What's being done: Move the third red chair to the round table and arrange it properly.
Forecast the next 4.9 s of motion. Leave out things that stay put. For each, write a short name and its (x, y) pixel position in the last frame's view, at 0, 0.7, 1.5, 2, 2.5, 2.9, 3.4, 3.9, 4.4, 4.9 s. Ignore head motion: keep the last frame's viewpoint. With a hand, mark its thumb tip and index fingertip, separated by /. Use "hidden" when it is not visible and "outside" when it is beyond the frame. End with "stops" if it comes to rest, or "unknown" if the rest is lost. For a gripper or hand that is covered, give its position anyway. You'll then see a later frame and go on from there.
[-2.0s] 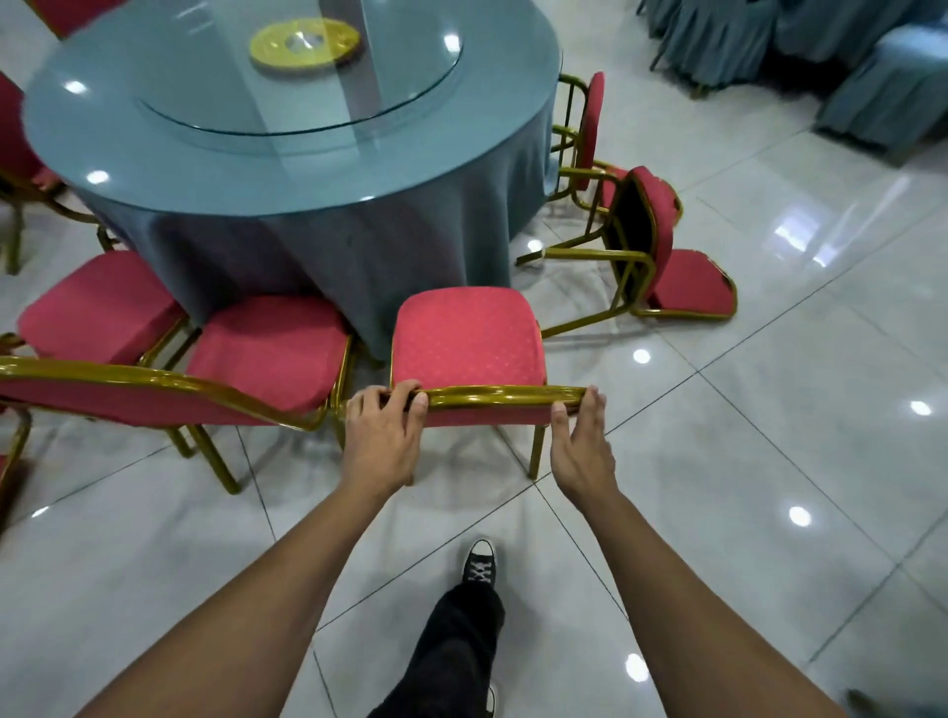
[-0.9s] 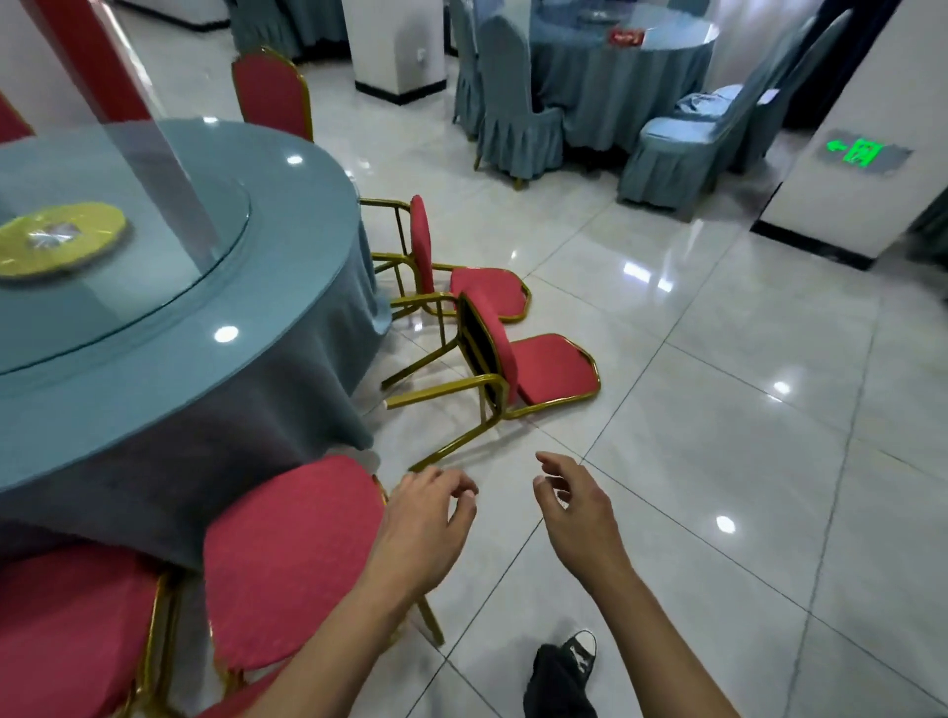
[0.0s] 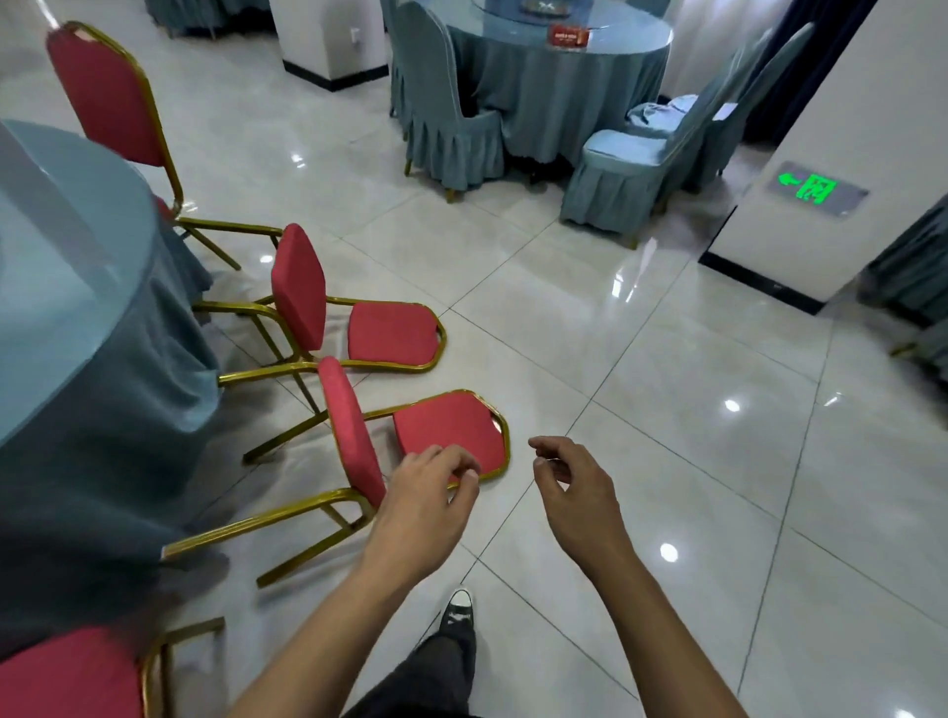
red chair with gold frame: (385, 437) (385, 437) (385, 437) (385, 437) (385, 437) (415, 452) (407, 434) (386, 358) (370, 320) (313, 327)
left hand: (474, 467)/(482, 466) (592, 259)/(594, 260) (541, 192)/(539, 193) (499, 263)/(496, 263) (493, 385)/(483, 391) (482, 449)/(472, 465) (484, 432)/(473, 452) (477, 349)/(476, 373) (447, 283)/(444, 302) (363, 279)/(357, 296)
right hand: (541, 462)/(528, 444) (627, 260)/(619, 248) (554, 196)/(546, 192) (499, 247)/(493, 250) (468, 344)/(461, 349) (455, 393)/(446, 390) (449, 379)/(448, 374) (430, 288)/(427, 287) (414, 241)/(410, 251) (367, 234)/(344, 234)

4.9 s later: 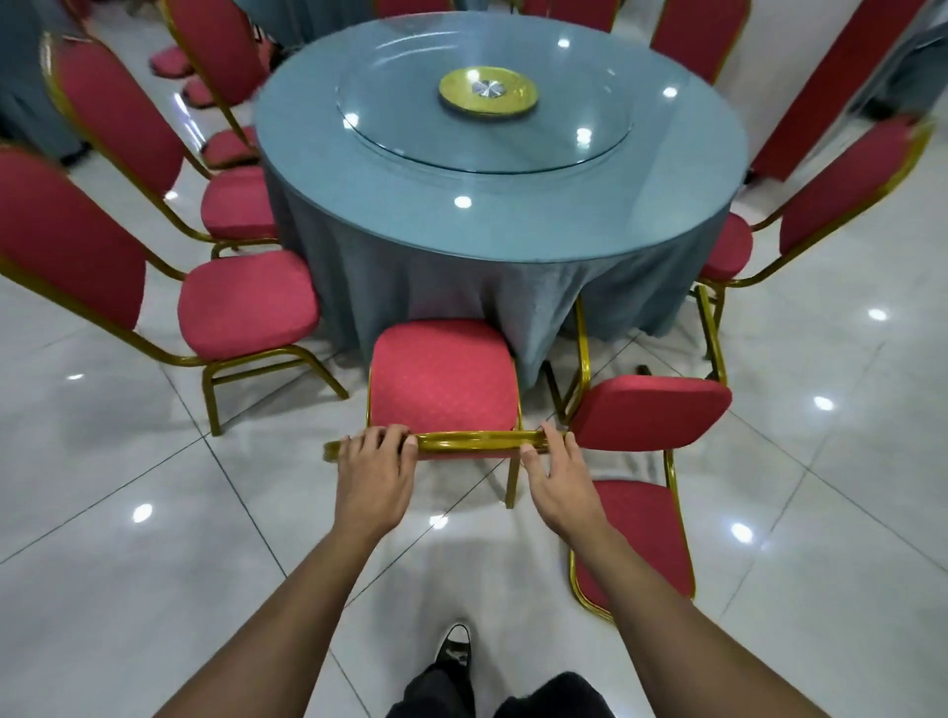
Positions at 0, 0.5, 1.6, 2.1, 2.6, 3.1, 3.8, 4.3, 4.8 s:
red chair with gold frame: (441, 403) (454, 391) (348, 476) stops
red chair with gold frame: (637, 466) (637, 466) (637, 466) (623, 498) (650, 487) (735, 449) (713, 369) (706, 357) (692, 324)
left hand: (404, 434)/(404, 434) (459, 408)/(448, 413) (703, 586)/(700, 574) (592, 573)/(577, 558) (647, 589)/(610, 566) (775, 545)/(731, 538) (780, 386)/(759, 388) (808, 345)/(774, 348) (816, 281)/(769, 293)
right hand: (525, 444)/(543, 418) (564, 448)/(565, 416) (783, 578)/(776, 550) (686, 577)/(694, 578) (740, 573)/(750, 587) (914, 516)/(920, 525) (920, 340)/(905, 347) (902, 320)/(870, 315) (870, 260)/(841, 256)

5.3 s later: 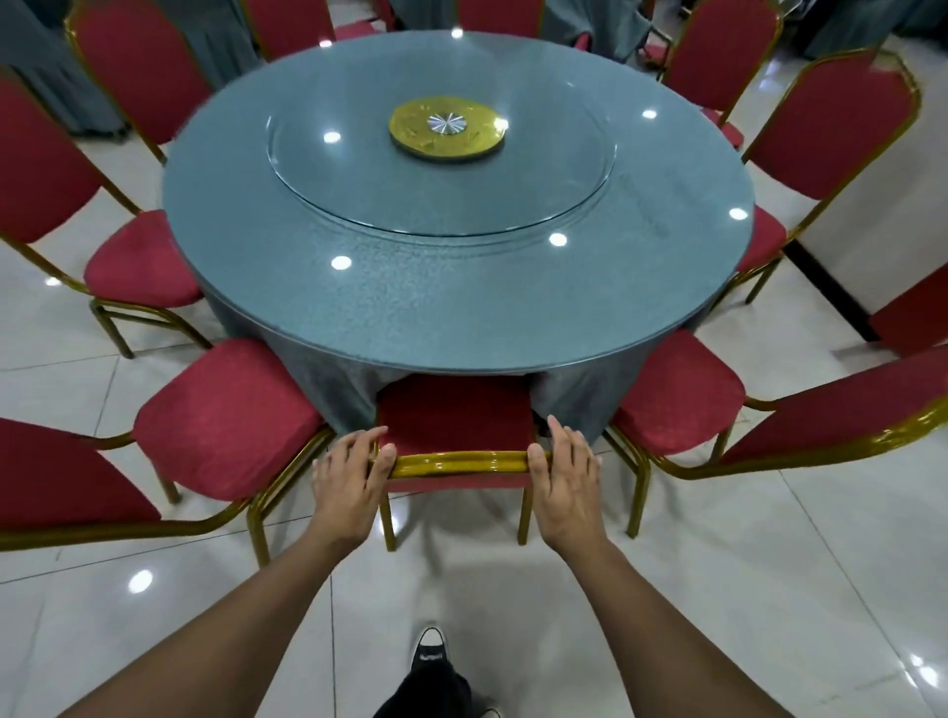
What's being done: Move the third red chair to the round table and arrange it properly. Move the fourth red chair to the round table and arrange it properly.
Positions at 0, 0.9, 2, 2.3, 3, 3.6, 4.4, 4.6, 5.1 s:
red chair with gold frame: (456, 444) (447, 422) (447, 434) stops
red chair with gold frame: (748, 407) (748, 407) (748, 407) (748, 407) (738, 387) (743, 393) (715, 368) (704, 359) (697, 355)
left hand: (384, 443)/(385, 429) (372, 389)/(370, 390) (900, 422)/(900, 412) outside outside/(929, 394) outside/(945, 403) outside/(884, 341) (928, 313)/(862, 328) (928, 291)/(852, 308)
right hand: (539, 445)/(552, 418) (506, 395)/(515, 398) outside outside outside outside outside/(913, 285) (941, 282)/(889, 269) (910, 272)/(863, 265)

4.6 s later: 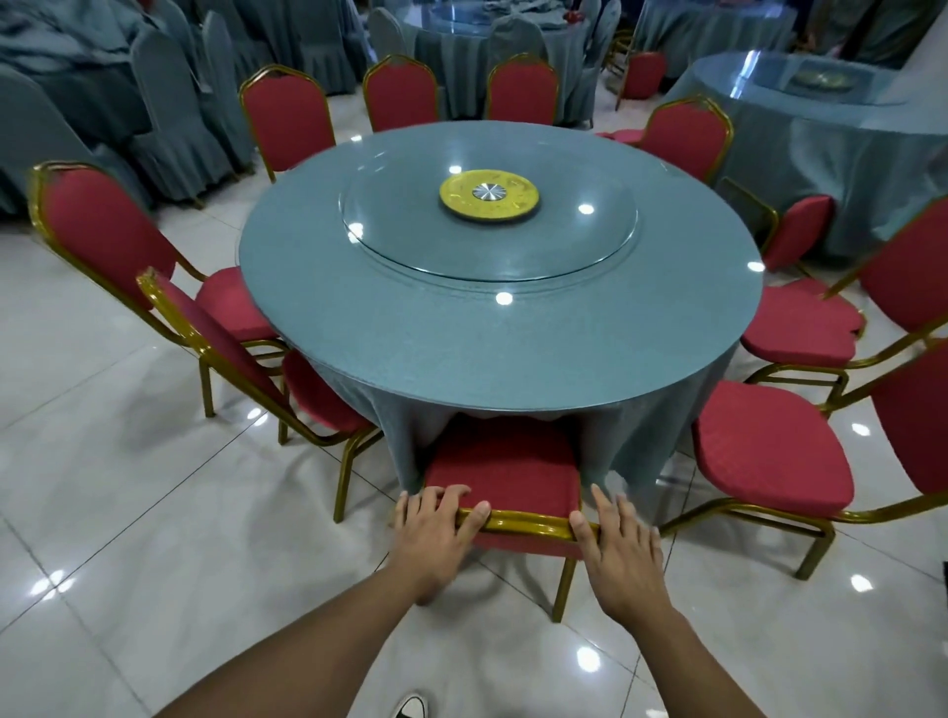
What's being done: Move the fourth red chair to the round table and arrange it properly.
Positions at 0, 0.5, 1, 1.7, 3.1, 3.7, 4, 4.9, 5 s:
red chair with gold frame: (504, 491) (508, 486) (506, 485) (483, 503) stops
red chair with gold frame: (829, 444) (829, 444) (829, 444) (829, 444) (829, 444) (829, 444) (829, 444) (852, 438) (848, 438)
left hand: (480, 501)/(470, 491) (503, 482)/(490, 471) (518, 488)/(509, 495) (873, 566)/(868, 548) outside outside outside outside outside
right hand: (583, 516)/(598, 485) (601, 498)/(606, 474) (608, 501)/(608, 492) (915, 568)/(917, 534) outside outside outside outside outside

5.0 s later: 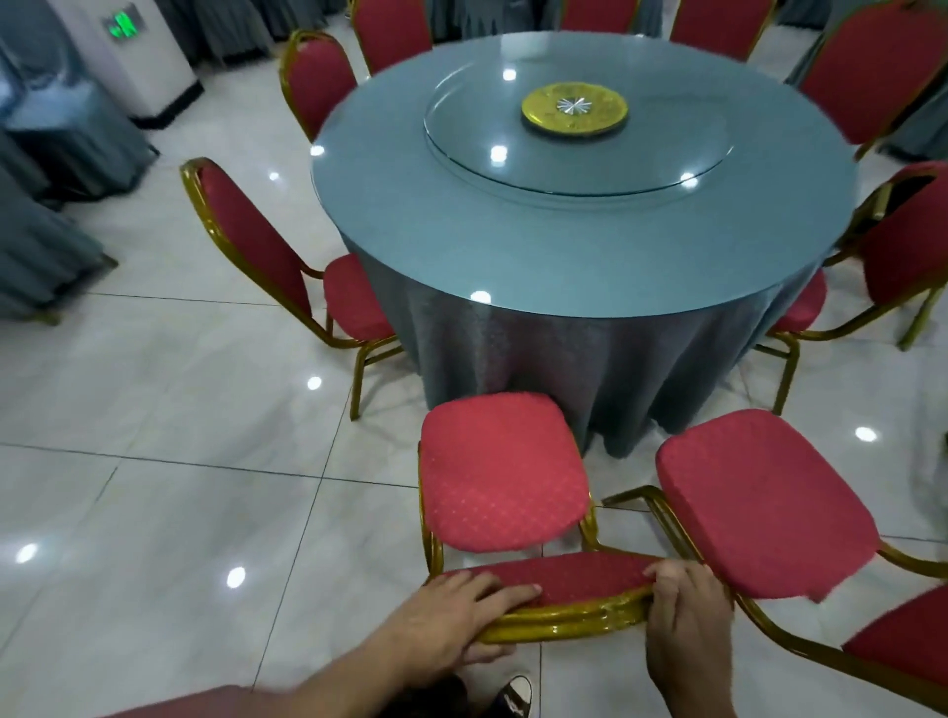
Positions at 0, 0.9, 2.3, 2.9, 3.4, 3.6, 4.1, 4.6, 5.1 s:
red chair with gold frame: (518, 526) (481, 410) (506, 404) stops
red chair with gold frame: (807, 540) (807, 540) (807, 540) (807, 540) (807, 540) (907, 572) (868, 553) (821, 498) (752, 410)
left hand: (516, 644)/(537, 581) (402, 423)/(407, 382) (685, 447)/(702, 431) outside outside outside outside outside outside/(916, 403)
right hand: (676, 571)/(657, 585) (527, 425)/(531, 428) (748, 477)/(749, 455) outside outside outside outside outside outside

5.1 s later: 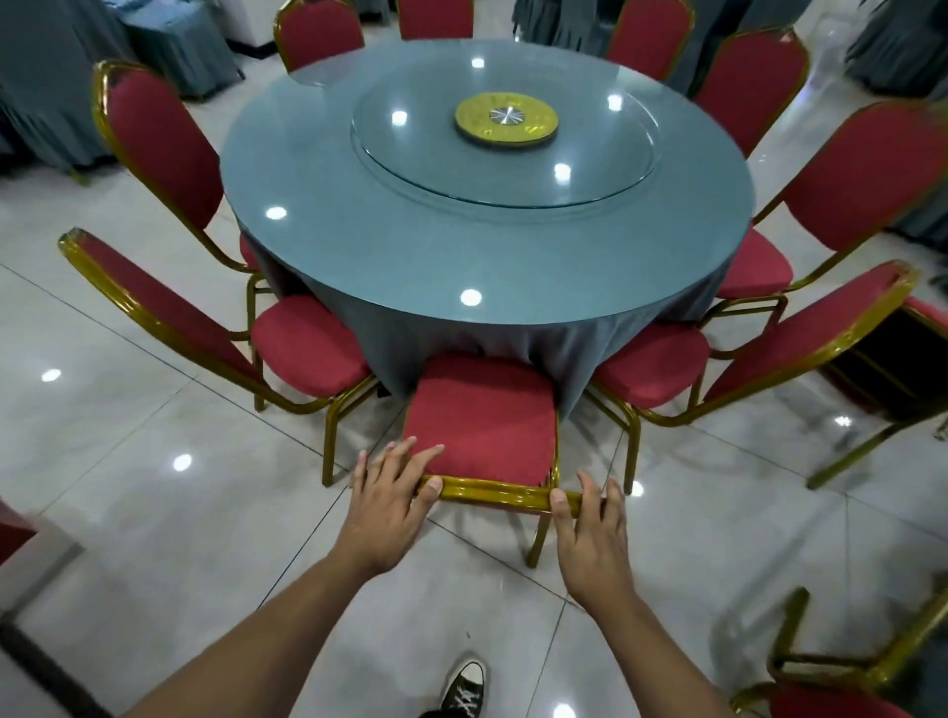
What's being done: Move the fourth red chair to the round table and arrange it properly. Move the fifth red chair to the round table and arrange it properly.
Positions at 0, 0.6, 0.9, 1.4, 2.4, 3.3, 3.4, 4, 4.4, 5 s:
red chair with gold frame: (481, 444) (487, 403) (491, 402) (485, 399) (503, 419) (503, 419) (503, 419) (503, 419) (503, 419) hidden
red chair with gold frame: (718, 355) (718, 355) (718, 355) (718, 355) (718, 355) (797, 313) (804, 313) (871, 275) (921, 250) (921, 250)
left hand: (431, 472)/(439, 442) (448, 368)/(444, 349) (456, 361)/(446, 345) (560, 384)/(561, 375) (892, 331)/(892, 318) (877, 314)/(852, 316) (882, 315)/(856, 318) (885, 292)/(868, 297) outside outside
right hand: (560, 492)/(578, 467) (558, 391)/(579, 378) (566, 380)/(585, 367) (632, 411)/(634, 384) outside (929, 269)/(900, 265) (930, 271)/(899, 265) (923, 247)/(896, 240) outside outside

